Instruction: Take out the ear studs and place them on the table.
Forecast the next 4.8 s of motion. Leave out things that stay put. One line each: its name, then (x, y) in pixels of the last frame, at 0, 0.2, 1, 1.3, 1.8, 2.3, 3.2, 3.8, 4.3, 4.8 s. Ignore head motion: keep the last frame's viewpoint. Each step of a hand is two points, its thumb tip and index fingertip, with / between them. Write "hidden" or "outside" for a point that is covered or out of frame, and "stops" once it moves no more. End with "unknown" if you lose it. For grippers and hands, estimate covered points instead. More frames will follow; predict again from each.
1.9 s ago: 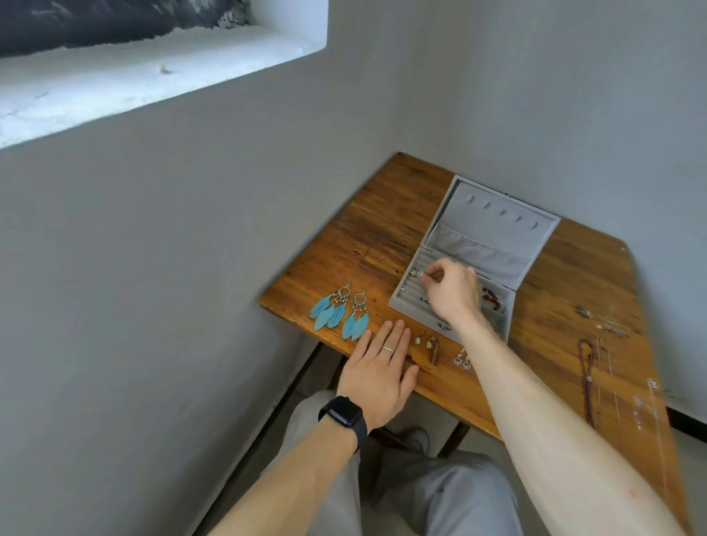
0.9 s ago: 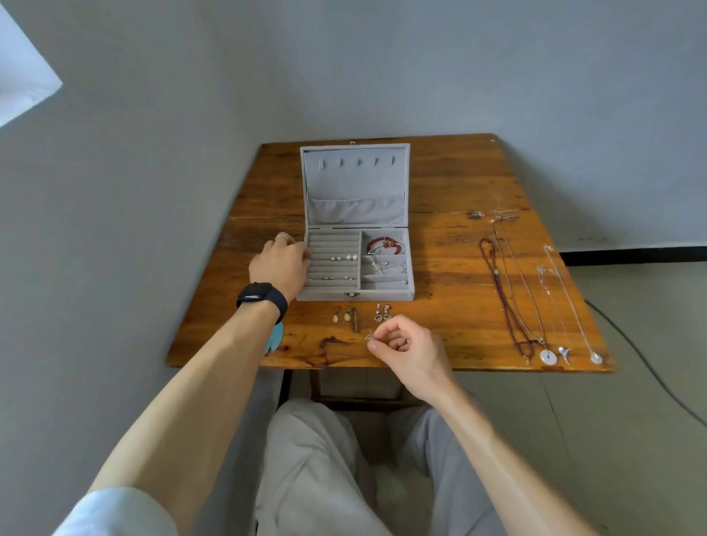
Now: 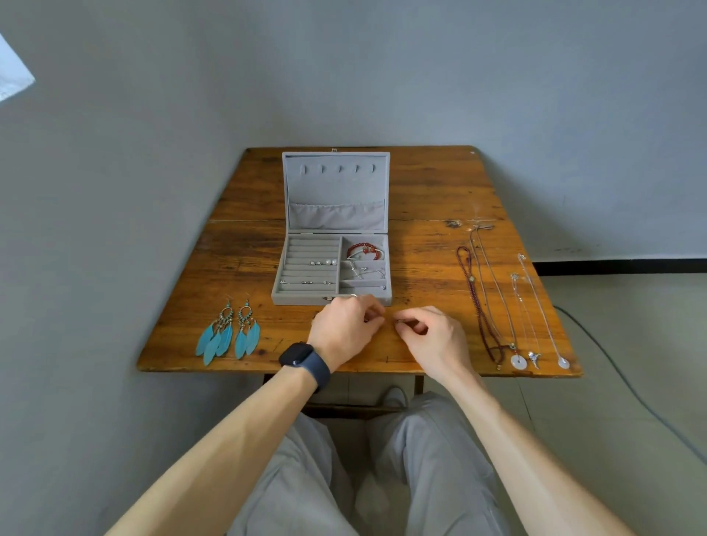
left hand: (381, 313)/(383, 306) (381, 313)/(384, 306) (387, 311)/(387, 302) (385, 314)/(387, 304) (326, 334)/(309, 308) (318, 337)/(293, 313) (308, 282)/(300, 268) (327, 257)/(326, 255) (327, 269)/(327, 264) (273, 313)/(276, 304)
right hand: (399, 323)/(394, 315) (397, 323)/(393, 313) (401, 327)/(402, 312) (401, 327)/(401, 316) (399, 331)/(399, 315) (327, 265)/(331, 252) (373, 311)/(369, 313) (376, 344)/(378, 334) (374, 340)/(373, 335) (318, 335)/(319, 332)

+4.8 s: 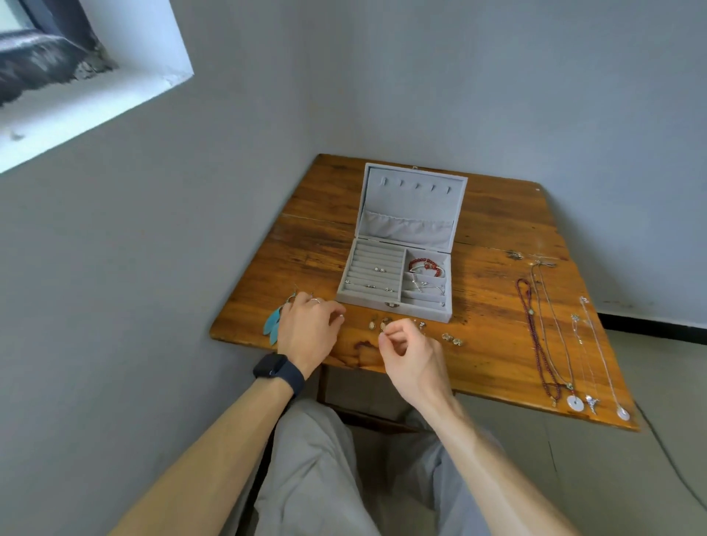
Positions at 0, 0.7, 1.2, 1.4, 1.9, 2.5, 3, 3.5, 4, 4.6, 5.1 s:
small pearl ear stud: (383, 270) (383, 270) (383, 270) (383, 270) (383, 270) (381, 269) (368, 291) (354, 316) (337, 345) stops
small pearl ear stud: (377, 269) (377, 269) (377, 269) (377, 269) (377, 269) (377, 269) (364, 291) (349, 316) (334, 344) stops
left hand: (341, 309)/(342, 302) (337, 310)/(340, 301) (339, 311)/(342, 301) (338, 306)/(342, 294) (362, 259)/(367, 248) (376, 264)/(378, 262) (376, 269)/(376, 267) (352, 323)/(350, 318) (332, 344)/(333, 339) stops
right hand: (381, 337)/(383, 334) (347, 318)/(348, 311) (354, 316)/(353, 303) (365, 311)/(363, 297) (391, 272)/(390, 263) (384, 267)/(384, 263) (425, 357)/(427, 349) (407, 357)/(408, 356) (336, 348)/(340, 344) stops

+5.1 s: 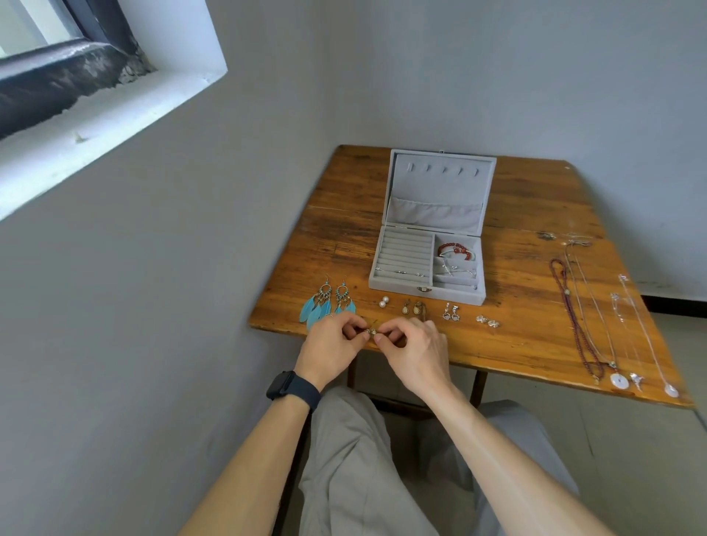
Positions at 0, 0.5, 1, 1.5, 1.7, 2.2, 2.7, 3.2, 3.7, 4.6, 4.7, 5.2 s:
tiny white ear stud: hidden hidden hidden hidden (389, 265) hidden hidden hidden (411, 337) stops
left hand: (367, 332)/(365, 324) (363, 307)/(366, 293) (381, 273)/(373, 246) (379, 275)/(372, 247) (381, 276)/(373, 248) (382, 266)/(380, 266) (374, 257)/(375, 256) (400, 301)/(399, 298) (403, 337)/(400, 336) (402, 335)/(401, 333) (402, 336)/(401, 332) (376, 289)/(372, 261)
right hand: (376, 334)/(380, 332) (385, 336)/(385, 328) (391, 263)/(389, 258) (380, 264)/(380, 261) (391, 260)/(389, 261) (456, 327)/(455, 331) (450, 334)/(449, 326) (439, 336)/(437, 333) (414, 340)/(414, 336) (413, 340)/(416, 335) (413, 341)/(416, 335) (458, 310)/(458, 302)

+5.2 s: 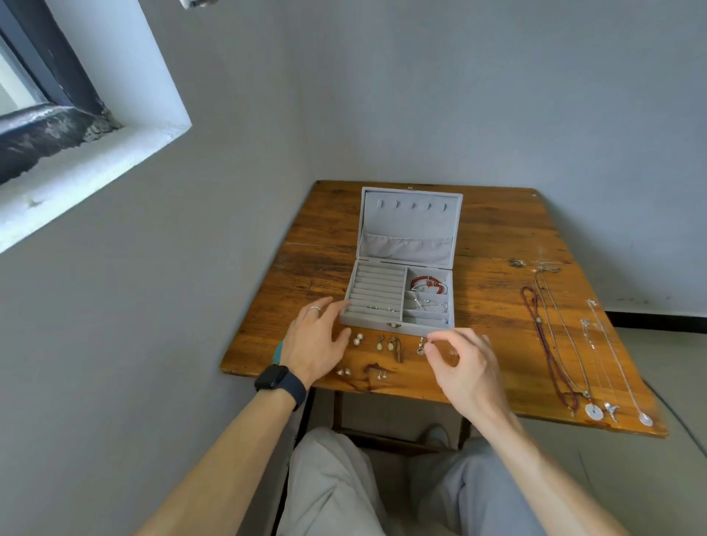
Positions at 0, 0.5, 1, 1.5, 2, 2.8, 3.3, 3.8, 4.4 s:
tiny metal ear stud: hidden hidden (376, 306) hidden hidden hidden (429, 382) stops
left hand: (348, 328)/(344, 299) (359, 314)/(357, 302) (356, 335)/(352, 324) (364, 316)/(358, 306) (373, 312)/(374, 299) (381, 300)/(379, 302) (416, 374)/(414, 371) stops
right hand: (429, 347)/(430, 338) (443, 326)/(437, 316) (375, 303)/(377, 298) (395, 301)/(392, 301) (452, 371)/(446, 370) (436, 376)/(432, 372) (434, 387)/(428, 380) (432, 389)/(431, 380) (427, 385)/(429, 380)

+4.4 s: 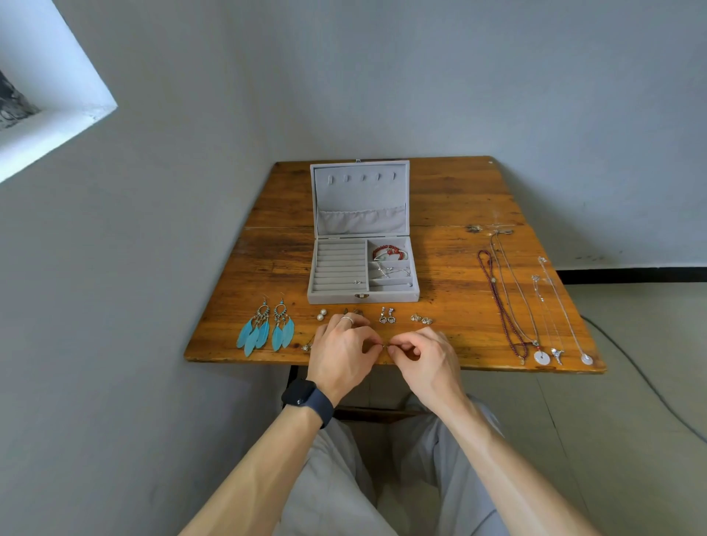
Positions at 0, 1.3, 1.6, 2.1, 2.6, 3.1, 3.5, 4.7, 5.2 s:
tiny silver ear stud: hidden (356, 281) (357, 282) hidden hidden hidden (426, 336) (428, 345) (426, 346)
tiny silver ear stud: hidden hidden hidden hidden hidden hidden (402, 331) (414, 344) (420, 345)
left hand: (379, 340)/(378, 337) (334, 283)/(330, 263) (334, 283)/(329, 263) (336, 282)/(334, 267) (348, 274)/(353, 277) (353, 275)/(351, 275) (399, 328)/(398, 326) (414, 338)/(412, 337) (418, 340)/(415, 340)
right hand: (390, 350)/(391, 345) (356, 278)/(357, 275) (356, 277)/(359, 274) (407, 330)/(407, 329) (417, 334)/(419, 333) (418, 330)/(419, 330) (428, 340)/(429, 340) (430, 347)/(431, 342) (428, 348)/(429, 342)

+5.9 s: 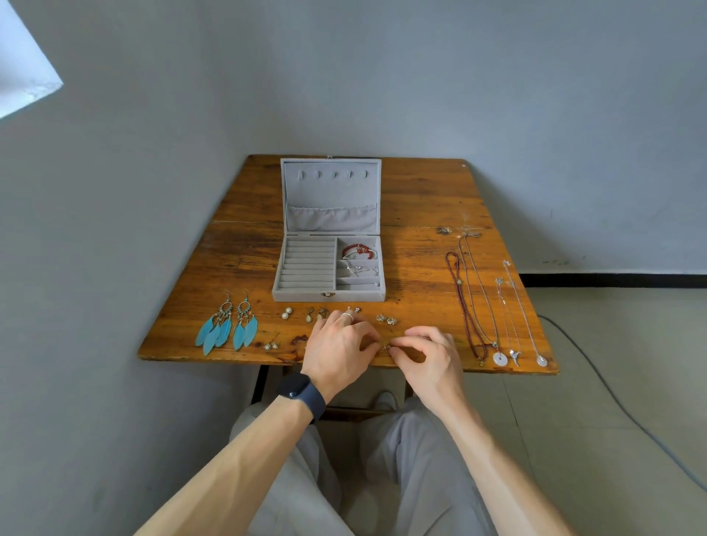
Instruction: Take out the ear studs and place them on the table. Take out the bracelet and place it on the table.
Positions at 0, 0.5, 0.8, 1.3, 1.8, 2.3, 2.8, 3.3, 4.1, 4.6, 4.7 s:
silver bracelet with red beads: (360, 252) (360, 252) (360, 252) (356, 250) (413, 243) (422, 256) (423, 252) stops
red bead bracelet: (357, 253) (357, 253) (357, 253) (357, 253) (357, 253) (357, 253) (357, 253) (347, 253) (391, 257) (420, 270) (423, 275)
left hand: (377, 338)/(375, 333) (327, 263)/(322, 244) stops
right hand: (393, 352)/(392, 343) (380, 285)/(376, 272) (352, 256)/(357, 250) (351, 239)/(351, 245) (414, 226)/(410, 230) (435, 240)/(435, 244) (431, 236)/(437, 236) (339, 251)/(344, 256) (396, 241)/(392, 234) (431, 257)/(424, 250) (431, 261)/(425, 258)

